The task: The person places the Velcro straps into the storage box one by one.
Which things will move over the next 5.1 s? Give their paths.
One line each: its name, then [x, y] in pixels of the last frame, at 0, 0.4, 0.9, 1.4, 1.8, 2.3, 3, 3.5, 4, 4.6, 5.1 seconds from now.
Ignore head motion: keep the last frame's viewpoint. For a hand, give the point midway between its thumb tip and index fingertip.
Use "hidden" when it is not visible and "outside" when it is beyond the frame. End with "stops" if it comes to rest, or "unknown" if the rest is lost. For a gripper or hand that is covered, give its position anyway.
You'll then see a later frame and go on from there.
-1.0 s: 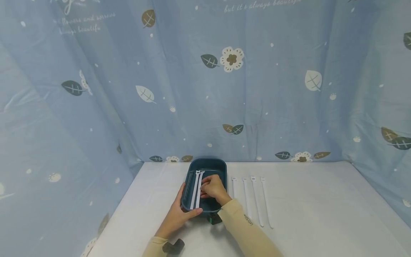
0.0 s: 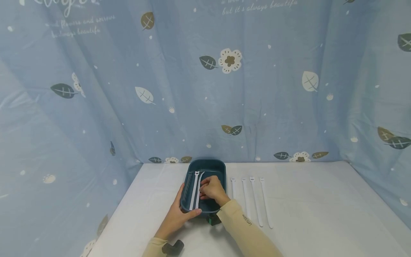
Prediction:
right hand: [199, 189] [198, 189] [198, 183] [201, 175] [213, 171] [234, 167] [253, 167] [260, 171] [265, 176] [265, 183] [267, 186]

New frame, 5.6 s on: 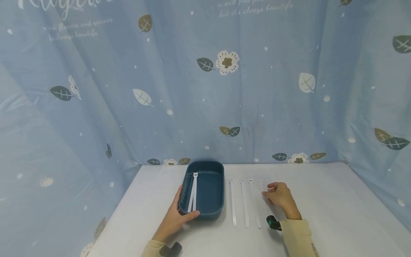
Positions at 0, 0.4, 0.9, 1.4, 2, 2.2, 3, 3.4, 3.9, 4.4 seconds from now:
white Velcro strap: [265, 205] [265, 205] [265, 205] [266, 203] [267, 202] [267, 202] [262, 201] [259, 197] [252, 194] [246, 192]
right hand: [266, 193] [265, 195] [265, 196] [267, 196] [269, 198] [270, 198] [264, 193] [261, 190] [254, 187] [247, 183]

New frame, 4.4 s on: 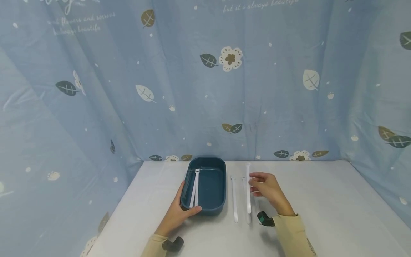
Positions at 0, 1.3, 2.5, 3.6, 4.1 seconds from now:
white Velcro strap: [249, 188] [227, 180] [213, 179] [206, 182] [205, 182]
right hand: [249, 181] [228, 171] [213, 172] [206, 175] [205, 176]

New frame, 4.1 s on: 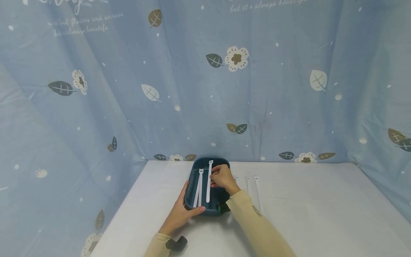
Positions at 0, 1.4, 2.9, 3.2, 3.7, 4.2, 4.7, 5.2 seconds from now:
right hand: [209, 175] [207, 180] [208, 172] [214, 167] [237, 163] [256, 172] [257, 183] [259, 193]

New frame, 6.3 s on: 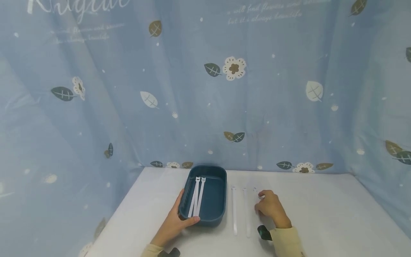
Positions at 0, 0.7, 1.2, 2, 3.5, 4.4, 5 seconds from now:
white Velcro strap: [259, 212] [251, 200] [253, 199] [253, 200] [224, 182] [213, 181] [205, 186]
right hand: [259, 204] [261, 206] [261, 206] [258, 200] [241, 182] [226, 178] [218, 178]

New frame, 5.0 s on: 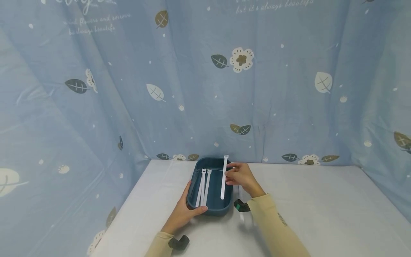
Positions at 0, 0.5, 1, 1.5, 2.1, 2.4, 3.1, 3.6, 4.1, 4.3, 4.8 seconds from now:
white Velcro strap: [224, 178] [218, 179] [216, 180] [213, 181] [213, 182] [213, 184] [211, 187] stops
right hand: [225, 171] [218, 173] [216, 174] [214, 175] [213, 177] [213, 178] [212, 181] [212, 182] [213, 177] [216, 173] [234, 169]

